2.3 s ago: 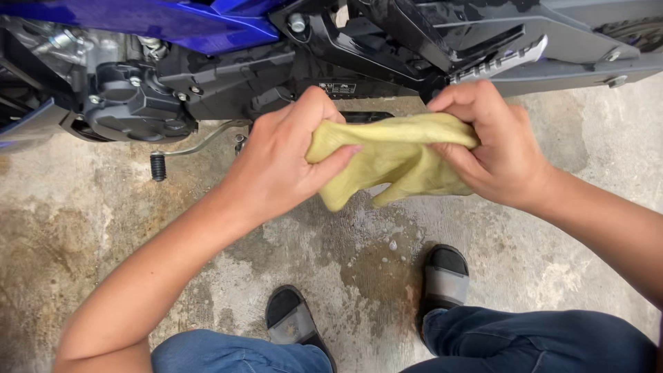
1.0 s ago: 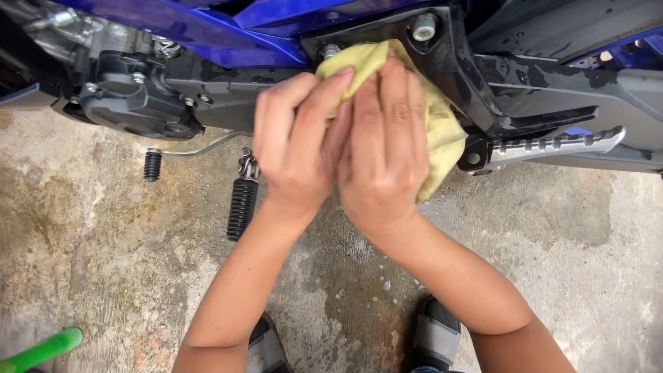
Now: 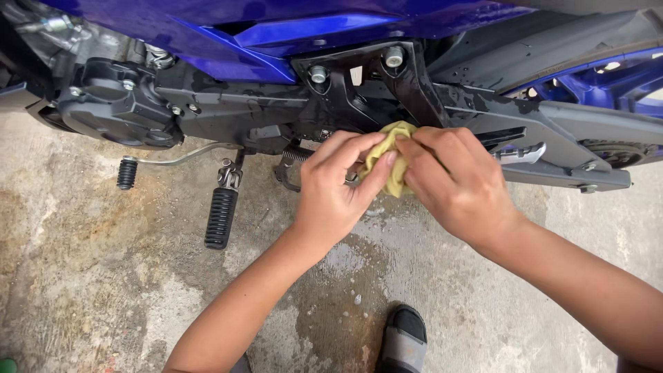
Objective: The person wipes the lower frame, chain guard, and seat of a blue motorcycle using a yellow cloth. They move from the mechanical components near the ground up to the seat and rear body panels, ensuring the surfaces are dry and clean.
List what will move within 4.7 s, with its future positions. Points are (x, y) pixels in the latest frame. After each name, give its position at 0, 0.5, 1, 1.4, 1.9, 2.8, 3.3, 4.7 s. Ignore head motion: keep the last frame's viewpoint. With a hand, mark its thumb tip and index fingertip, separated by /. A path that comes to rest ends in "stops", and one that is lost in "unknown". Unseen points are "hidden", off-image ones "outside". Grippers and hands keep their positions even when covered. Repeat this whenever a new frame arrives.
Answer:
yellow cloth: (392, 155) (386, 74) (421, 102) (391, 94) (428, 81) (435, 97) (419, 86) (474, 53)
left hand: (392, 154)/(386, 129) (354, 128)/(355, 87) (351, 153)/(346, 130) (354, 151)/(349, 132) (364, 156)/(361, 140) (375, 153)/(375, 143) (373, 165)/(375, 157) (308, 145)/(304, 154)
right hand: (413, 172)/(411, 148) (360, 116)/(399, 57) (408, 99)/(430, 70) (376, 113)/(382, 70) (426, 96)/(445, 56) (437, 83)/(445, 74) (418, 97)/(446, 51) (445, 13)/(488, 26)

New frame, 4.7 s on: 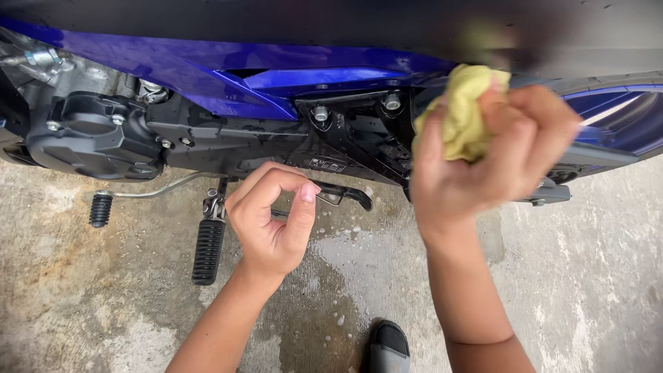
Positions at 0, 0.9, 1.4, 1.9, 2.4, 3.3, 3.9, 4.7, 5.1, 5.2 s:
yellow cloth: (464, 112) (410, 124) (298, 217) (334, 231) (311, 225) (323, 246) (392, 154) (391, 99) (540, 126) outside
left hand: (311, 183)/(306, 191) (329, 189)/(322, 182) (296, 227)/(284, 172) (297, 203)/(306, 193) (289, 241)/(260, 185) (295, 271)/(307, 241) (309, 137)/(278, 71) (413, 75)/outside (334, 97)/outside (340, 110)/outside
right hand: (437, 79)/(475, 93) (389, 140)/(426, 126) (311, 266)/(337, 189) (327, 277)/(382, 200) (314, 285)/(314, 225) (371, 271)/(358, 230) (489, 140)/(581, 160) (262, 189)/(322, 121) (453, 72)/(469, 54) outside

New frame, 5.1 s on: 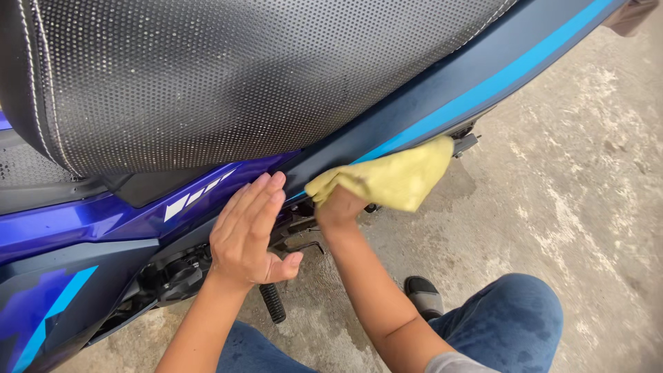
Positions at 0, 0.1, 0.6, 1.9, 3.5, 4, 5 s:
yellow cloth: (392, 176) (461, 130) (346, 160) (553, 43) outside (453, 78) outside
left hand: (304, 246)/(287, 192) (307, 237)/(295, 191) (318, 228)/(299, 176) (336, 200)/(328, 158) (453, 162)/(469, 74) (381, 176)/(368, 133) (387, 159)/(417, 112)
right hand: (343, 175)/(348, 154) (425, 135)/(438, 117) (325, 177)/(338, 158) (551, 28)/(539, 20) outside (417, 138)/(430, 93) (568, 16)/(561, 10)

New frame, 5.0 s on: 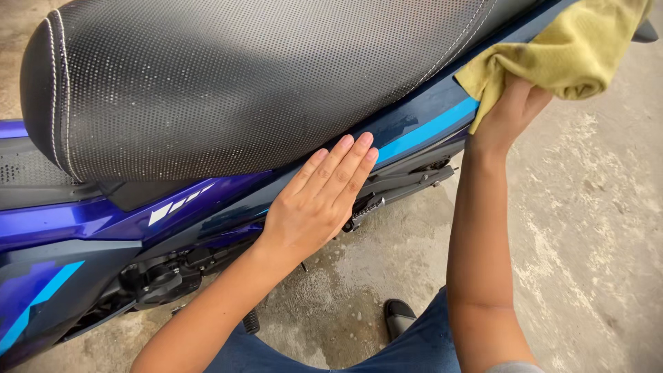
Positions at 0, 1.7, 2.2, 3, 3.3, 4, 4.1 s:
yellow cloth: (559, 54) (493, 67) (512, 90) (569, 80) (535, 113) (549, 103) (554, 95)
left hand: (348, 183)/(371, 145) (454, 174)/(470, 94) (448, 172)/(473, 85) (600, 115)/(601, 7) (651, 91)/outside (627, 113)/(558, 34) (627, 115)/(554, 36)
right hand: (509, 73)/(506, 68) (500, 64)/(508, 56) (483, 77)/(473, 83) (548, 96)/(511, 89) (502, 107)/(487, 97) (549, 109)/(485, 92) (548, 108)/(479, 92)

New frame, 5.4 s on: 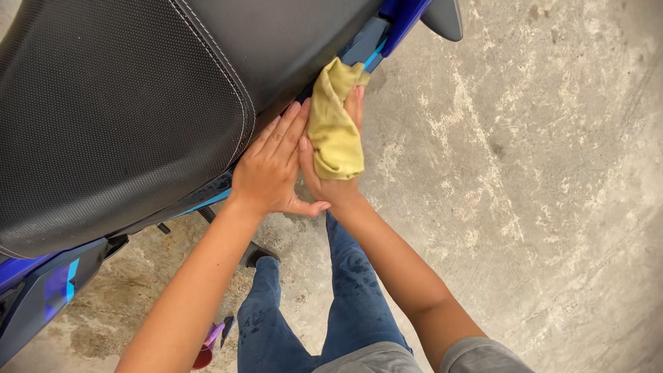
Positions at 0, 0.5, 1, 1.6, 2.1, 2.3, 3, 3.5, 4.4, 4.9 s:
yellow cloth: (336, 119) (339, 106) (368, 51) (324, 102) (367, 114) (422, 127) (460, 4) outside outside outside
left hand: (333, 206)/(306, 116) (332, 197)/(310, 119) (377, 165)/(358, 77) (326, 181)/(298, 128) (379, 159)/(363, 77) (416, 168)/(391, 47) (453, 123)/outside (458, 116)/outside (420, 28)/outside (436, 110)/(402, 11)
right hand: (305, 131)/(335, 87) (322, 125)/(332, 68) (346, 81)/(383, 28) (298, 141)/(314, 85) (362, 133)/(380, 87) (450, 145)/(436, 122) (430, 50)/outside outside outside outside

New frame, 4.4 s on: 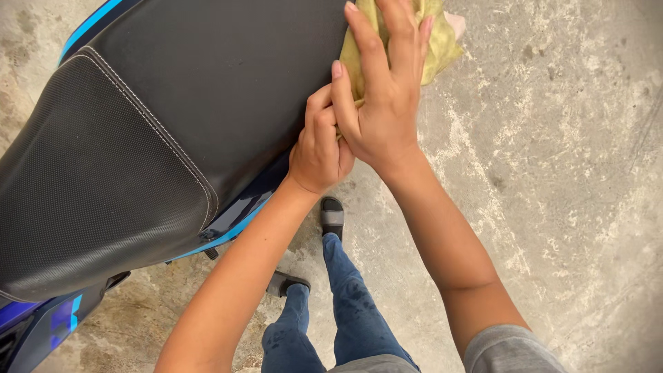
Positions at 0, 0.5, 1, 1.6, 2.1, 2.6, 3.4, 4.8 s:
yellow cloth: (399, 52) (377, 30) (420, 3) outside hidden hidden outside outside
left hand: (358, 121)/(348, 96) (362, 200)/(331, 119) (473, 116)/outside (478, 112)/outside outside outside outside outside
right hand: (341, 64)/(355, 4) (360, 55)/(392, 18) outside outside outside outside outside outside

